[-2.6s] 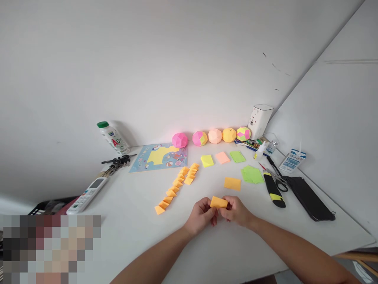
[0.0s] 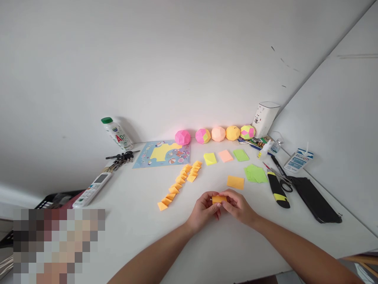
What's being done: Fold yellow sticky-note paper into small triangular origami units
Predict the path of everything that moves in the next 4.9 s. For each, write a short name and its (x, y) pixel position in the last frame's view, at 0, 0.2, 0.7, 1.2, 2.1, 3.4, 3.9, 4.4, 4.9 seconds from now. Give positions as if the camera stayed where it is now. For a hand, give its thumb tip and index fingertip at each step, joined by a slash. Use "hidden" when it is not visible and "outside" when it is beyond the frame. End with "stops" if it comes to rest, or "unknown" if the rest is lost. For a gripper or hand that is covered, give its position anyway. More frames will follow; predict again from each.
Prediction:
left hand: (220, 202)/(219, 197) (221, 202)/(218, 196) (216, 196)/(216, 203) (213, 192)/(214, 200) (217, 197)/(217, 204) (220, 201)/(221, 205) (221, 203)/(221, 206) (221, 202)/(220, 207) (219, 200)/(216, 204)
right hand: (222, 202)/(218, 197) (223, 199)/(219, 197) (228, 198)/(224, 187) (223, 208)/(219, 205) (223, 205)/(226, 208) (224, 201)/(225, 205) (224, 201)/(228, 206) (223, 200)/(228, 203) (222, 199)/(224, 202)

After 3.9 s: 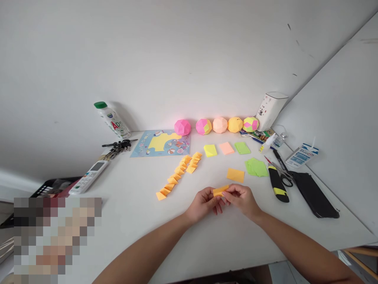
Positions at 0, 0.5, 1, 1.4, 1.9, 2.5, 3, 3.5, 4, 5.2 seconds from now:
yellow-orange sticky note: (220, 190) (220, 189) (218, 188) (218, 188) (218, 189) (218, 191) (216, 189) (222, 190) (220, 189) (220, 198)

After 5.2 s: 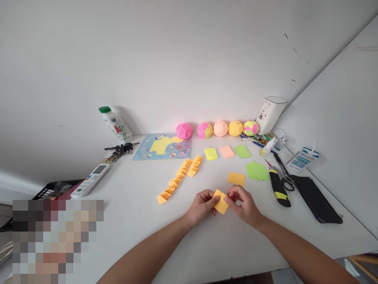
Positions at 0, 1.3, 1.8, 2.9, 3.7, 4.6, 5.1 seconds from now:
yellow-orange sticky note: (221, 202) (219, 199) (218, 198) (220, 195) (219, 194) (219, 195) (219, 198)
right hand: (226, 198)/(232, 200) (229, 199)/(229, 197) (222, 206)/(222, 208) (225, 200)/(227, 204) (224, 196)/(224, 198) (223, 197)/(225, 204) (222, 201)/(222, 204)

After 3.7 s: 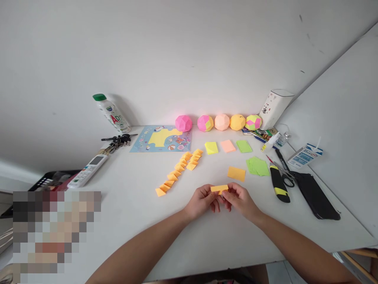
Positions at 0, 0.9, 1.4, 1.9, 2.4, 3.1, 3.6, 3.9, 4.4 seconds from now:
left hand: (219, 190)/(218, 195) (222, 192)/(218, 196) (221, 196)/(217, 199) (218, 204)/(218, 201) (220, 200)/(217, 198) (222, 194)/(218, 194) (222, 194)/(211, 191) (217, 189)/(208, 188) (219, 191)/(220, 189)
right hand: (224, 191)/(224, 192) (223, 192)/(225, 199) (222, 196)/(222, 198) (225, 201)/(226, 201) (223, 198)/(223, 198) (228, 194)/(228, 194) (226, 195)/(225, 197) (232, 188)/(234, 192) (227, 191)/(224, 188)

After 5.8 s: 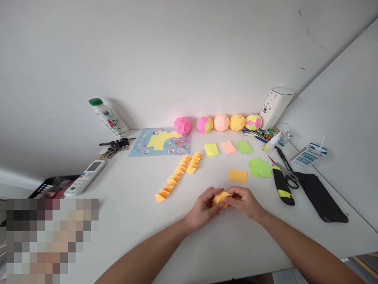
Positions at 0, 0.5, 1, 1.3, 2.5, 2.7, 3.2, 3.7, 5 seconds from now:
left hand: (224, 205)/(226, 191) (223, 202)/(228, 200) (221, 202)/(225, 191) (220, 205)/(226, 195) (221, 203)/(227, 201) (222, 204)/(226, 205) (222, 203)/(226, 208) (222, 202)/(224, 210) (222, 198)/(220, 198)
right hand: (225, 199)/(225, 200) (226, 198)/(224, 193) (226, 199)/(225, 196) (225, 198)/(227, 204) (227, 200)/(229, 197) (226, 199)/(228, 199) (226, 198)/(229, 201) (229, 192)/(224, 196) (227, 200)/(221, 201)

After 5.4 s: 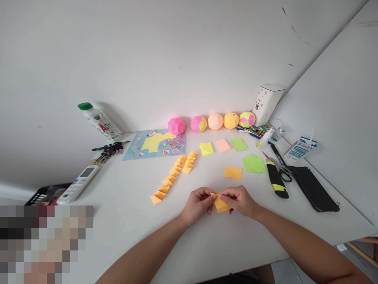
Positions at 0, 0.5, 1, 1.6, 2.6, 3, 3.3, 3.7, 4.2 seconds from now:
left hand: (217, 195)/(215, 198) (216, 194)/(212, 198) (209, 189)/(208, 192) (212, 191)/(209, 194) (218, 200)/(213, 204) (214, 196)/(210, 200) (213, 194)/(209, 198) (215, 198)/(210, 202) (218, 197)/(213, 196)
right hand: (221, 198)/(218, 201) (221, 198)/(218, 201) (222, 196)/(219, 200) (222, 194)/(220, 198) (220, 202)/(221, 204) (225, 199)/(227, 200) (222, 197)/(222, 197) (225, 202)/(229, 206) (221, 197)/(223, 197)

